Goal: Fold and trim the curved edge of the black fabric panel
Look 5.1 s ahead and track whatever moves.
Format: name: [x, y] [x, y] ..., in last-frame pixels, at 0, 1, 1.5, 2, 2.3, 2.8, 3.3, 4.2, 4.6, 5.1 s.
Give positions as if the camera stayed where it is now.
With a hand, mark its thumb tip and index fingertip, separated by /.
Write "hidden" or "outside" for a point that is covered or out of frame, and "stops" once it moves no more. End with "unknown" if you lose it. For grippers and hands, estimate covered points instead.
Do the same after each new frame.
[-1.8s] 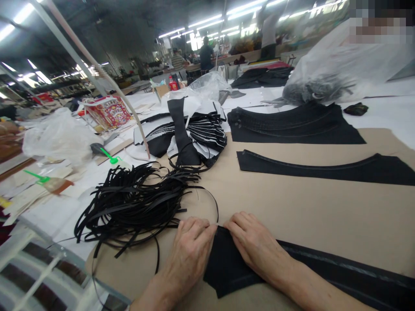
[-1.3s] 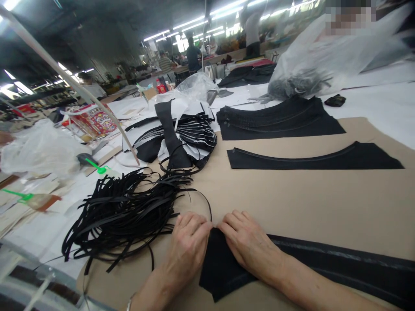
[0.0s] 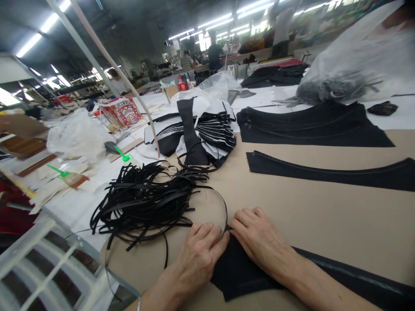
curved black fabric panel: [334, 281] [323, 274] [321, 272] [320, 272] [331, 276] [347, 283] [359, 289] [352, 286] [351, 285] [347, 286]
right hand: [236, 228]/[234, 235] [238, 229]/[235, 238] [236, 229]/[233, 239] [240, 237]/[232, 239] [250, 247]/[231, 233] [253, 252]/[232, 232] [261, 249]/[241, 238] [242, 234]/[240, 231] stops

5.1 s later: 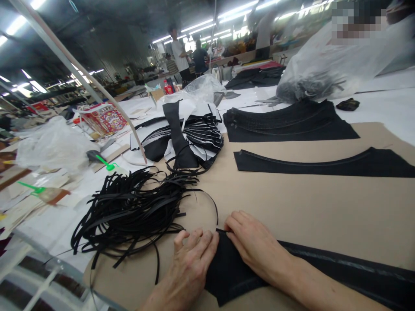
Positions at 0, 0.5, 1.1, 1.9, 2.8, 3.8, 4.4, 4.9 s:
curved black fabric panel: [327, 272] [324, 271] [323, 272] [319, 270] [321, 268] [338, 267] [347, 265] [351, 264]
left hand: [211, 252]/[218, 236] [210, 251]/[218, 236] [206, 249]/[219, 237] [208, 251]/[217, 242] [207, 245]/[220, 240] [212, 240]/[223, 225] [222, 238]/[232, 229] [235, 247]/[238, 231]
right hand: [232, 232]/[228, 236] [234, 236]/[227, 241] [235, 247]/[224, 241] [238, 247]/[222, 234] [240, 246]/[220, 231] [241, 230]/[238, 235] [249, 236]/[248, 240] [261, 240]/[260, 244]

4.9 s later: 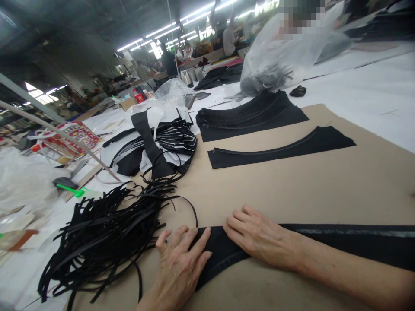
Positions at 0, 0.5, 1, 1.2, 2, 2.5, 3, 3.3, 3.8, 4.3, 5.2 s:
curved black fabric panel: [302, 235] [304, 234] [295, 239] [290, 237] [274, 238] [289, 239] [308, 242] [311, 239] [318, 240] [332, 240] [344, 241]
left hand: [208, 246]/[211, 230] [214, 246]/[217, 231] [226, 245]/[226, 229] [229, 249]/[228, 229] [236, 248]/[243, 229] [257, 240]/[260, 228] [280, 245]/[297, 229] [281, 245]/[302, 228] [281, 243]/[301, 228] [304, 246]/[319, 230] [327, 247]/[347, 235]
right hand: [234, 233]/[234, 236] [245, 234]/[243, 235] [257, 234]/[253, 235] [264, 236]/[260, 236] [291, 236]/[287, 237] [307, 238]/[308, 241] [319, 235]/[325, 243] [339, 236]/[343, 244] [360, 238]/[358, 242] [379, 242]/[379, 247] outside/[402, 238]

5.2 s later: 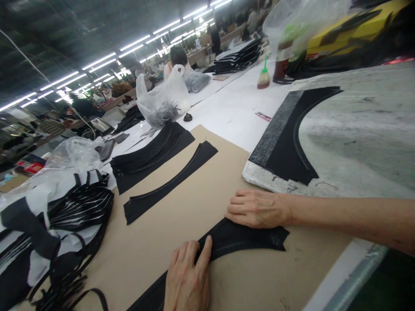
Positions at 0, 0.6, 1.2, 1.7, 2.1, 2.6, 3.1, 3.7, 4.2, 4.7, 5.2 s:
curved black fabric panel: [204, 247] [206, 244] [205, 244] [206, 245] [209, 246] [210, 244] [214, 242] [215, 241] [216, 240] [223, 244] [250, 245]
left hand: [200, 259]/[210, 237] [214, 245]/[219, 225] [215, 240]/[221, 222] [217, 232]/[220, 218] [223, 220]/[231, 212] [223, 229]/[234, 212] [225, 227]/[236, 206] [227, 226]/[237, 205] [236, 207]/[234, 201] [249, 220]/[244, 219] [259, 229]/[249, 229]
right hand: [232, 218]/[233, 219] [237, 214]/[237, 215] [239, 213]/[239, 214] [242, 207]/[238, 209] [243, 208]/[242, 207] [246, 202]/[251, 207] [257, 200]/[246, 203] [268, 201]/[243, 199] [260, 202]/[246, 190] [285, 197]/[270, 179] [270, 138]/[268, 135]

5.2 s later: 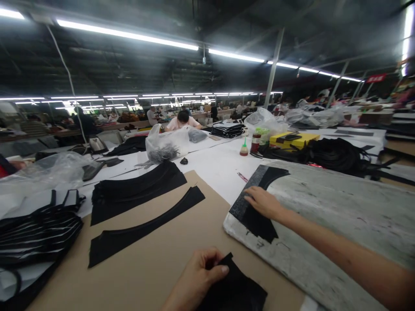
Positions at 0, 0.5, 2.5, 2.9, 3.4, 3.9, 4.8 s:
curved black fabric panel: [224, 292] [218, 271] [204, 283] [192, 295] outside outside outside
pink thread snips: [243, 177] [239, 173] [220, 242] [223, 249] [222, 248] [221, 247] [228, 245]
left hand: [232, 270]/[225, 273] [219, 242]/[219, 251] [210, 247]/[212, 257] [207, 254]/[207, 243] [188, 290]/[191, 270] outside outside
right hand: [246, 197]/[244, 194] [237, 178]/[239, 175] [228, 241]/[220, 245] [224, 239]/[217, 240] unknown

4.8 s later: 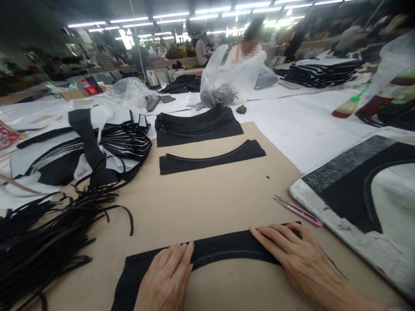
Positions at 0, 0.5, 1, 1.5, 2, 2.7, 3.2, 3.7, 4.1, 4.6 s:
curved black fabric panel: [224, 247] [226, 246] [222, 245] [215, 251] [216, 248] [223, 260] [227, 257] [221, 204] [227, 203] [222, 162]
right hand: [285, 247]/[253, 233] [321, 250]/[281, 227] [318, 249]/[284, 229] [247, 251]/[220, 241] [230, 240]/[222, 231] [232, 250]/[234, 254] [251, 239]/[254, 248] [258, 195]/[253, 195] [195, 192]/[190, 184] [189, 118]/[198, 126]

